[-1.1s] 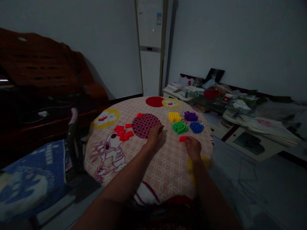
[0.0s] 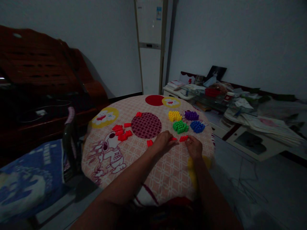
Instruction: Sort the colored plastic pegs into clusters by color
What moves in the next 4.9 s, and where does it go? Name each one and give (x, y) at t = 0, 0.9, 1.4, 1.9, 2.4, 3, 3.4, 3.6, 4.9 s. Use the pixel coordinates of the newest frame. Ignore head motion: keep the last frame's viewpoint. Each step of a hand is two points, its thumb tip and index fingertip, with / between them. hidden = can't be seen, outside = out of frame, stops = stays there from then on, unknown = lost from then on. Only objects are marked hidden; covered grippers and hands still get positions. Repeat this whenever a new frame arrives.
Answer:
red plastic peg: (174, 139) (182, 136) stops
red plastic peg: (150, 143) (150, 143) (150, 143) (151, 142) (180, 144) (192, 141) (190, 139) (188, 138) (187, 136)
left hand: (177, 143)/(173, 143) (186, 140)/(184, 140) (183, 142)/(181, 134) (153, 146)/(149, 143) (182, 147)/(181, 144) (179, 148)/(180, 144) stops
right hand: (186, 141)/(185, 137) (188, 139)/(187, 137) (188, 140)/(189, 136) (191, 140)/(192, 136) (185, 143)/(184, 143) (192, 141)/(194, 142) (188, 140)/(192, 143) (187, 140)/(192, 144) (189, 133)/(187, 134)

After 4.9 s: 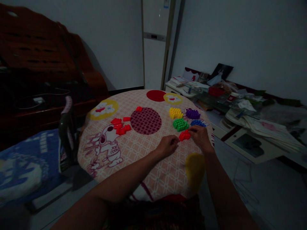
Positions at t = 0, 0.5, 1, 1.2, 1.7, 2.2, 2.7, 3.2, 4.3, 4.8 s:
red plastic peg: (127, 128) (127, 128) (135, 127) (138, 127) (180, 144) (187, 139) (187, 138) (186, 138) hidden hidden
red plastic peg: (139, 109) (139, 109) (139, 109) (139, 109) (139, 109) (139, 109) (139, 109) (139, 109) (139, 109) (148, 113)
red plastic peg: (127, 119) (127, 119) (127, 119) (127, 119) (127, 119) (127, 119) (127, 119) (127, 119) (156, 126) (161, 127)
right hand: (189, 132)/(187, 133) (194, 130)/(192, 130) (183, 140)/(182, 144) (183, 140)/(182, 144) (181, 146)/(180, 143) (188, 141)/(189, 139) (189, 139)/(189, 139) (187, 139)/(189, 139) (191, 140)/(192, 142) (191, 139)/(192, 143)

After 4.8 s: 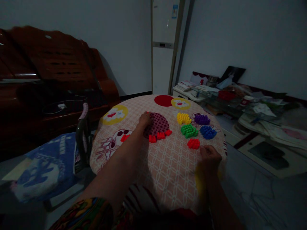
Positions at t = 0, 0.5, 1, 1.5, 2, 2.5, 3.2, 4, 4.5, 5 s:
red plastic peg: (156, 119) (165, 123) (189, 155) (193, 155) (199, 147) (199, 147) hidden hidden hidden hidden
red plastic peg: (161, 135) (161, 135) (161, 135) (161, 135) (161, 135) (161, 135) (172, 141) (189, 149) (197, 152) (198, 147)
left hand: (152, 118)/(151, 113) (162, 123)/(163, 121) (189, 152)/(189, 152) (189, 153)/(190, 151) (182, 149)/(186, 148) (182, 148)/(186, 147) (169, 134)/(170, 134) (188, 152)/(190, 151) (191, 154)/(193, 151) (185, 148)/(189, 148)
right hand: (202, 147)/(202, 150) (202, 146)/(202, 149) (192, 154)/(191, 152) (194, 156)/(195, 150) (200, 149)/(201, 141) (197, 150)/(200, 142) (197, 150)/(202, 141) (205, 150)/(205, 147) (200, 155)/(201, 154) (204, 142)/(203, 143)

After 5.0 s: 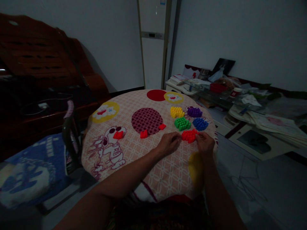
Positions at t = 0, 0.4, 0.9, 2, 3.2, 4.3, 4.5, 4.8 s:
red plastic peg: (144, 134) (144, 134) (144, 134) (174, 143) (197, 143) (193, 139) stops
left hand: (178, 141)/(182, 140) (178, 140)/(181, 140) (176, 139)/(180, 139) (174, 143)/(176, 140) (184, 145)/(185, 144) (182, 143)/(183, 142) (181, 143)/(182, 142) (171, 138)/(174, 136)
right hand: (196, 134)/(195, 134) (195, 137)/(194, 135) (195, 138)/(193, 134) (194, 142)/(193, 141) (193, 147)/(200, 144) (192, 142)/(197, 141) stops

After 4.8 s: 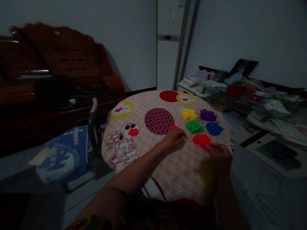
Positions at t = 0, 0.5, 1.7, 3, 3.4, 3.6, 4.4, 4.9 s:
red plastic peg: (133, 132) (131, 135) (193, 153) (203, 147) stops
left hand: (182, 139)/(186, 138) (136, 129)/(133, 129) (194, 150)/(195, 150) (197, 155)/(203, 150) (198, 155)/(203, 151) (197, 154)/(201, 151) (201, 156)/(204, 152) (197, 152)/(200, 149)
right hand: (206, 145)/(212, 146) (211, 145)/(213, 146) (194, 153)/(194, 148) (205, 148)/(207, 147) (205, 149)/(206, 149) (204, 149)/(205, 149) (207, 150)/(208, 149) (207, 150)/(208, 149)

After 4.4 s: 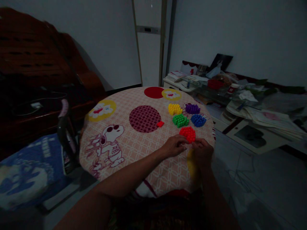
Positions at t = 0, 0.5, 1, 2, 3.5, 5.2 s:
red plastic peg: (160, 124) (160, 124) (167, 126) (183, 132) (183, 132) hidden
cluster of green pegs: (180, 120) (180, 120) (180, 120) (180, 120) (180, 120) (160, 113)
cluster of blue pegs: (198, 119) (198, 119) (198, 119) (198, 119) (198, 119) (170, 121)
left hand: (187, 149)/(190, 144) (184, 145)/(187, 142) (164, 125)/(166, 125) (183, 140)/(182, 138) (183, 140)/(181, 131) (158, 120)/(155, 110)
right hand: (192, 142)/(193, 141) (193, 142)/(194, 141) (195, 141)/(195, 141) (195, 142)/(194, 140) (202, 140)/(201, 138) (194, 103)/(195, 103)

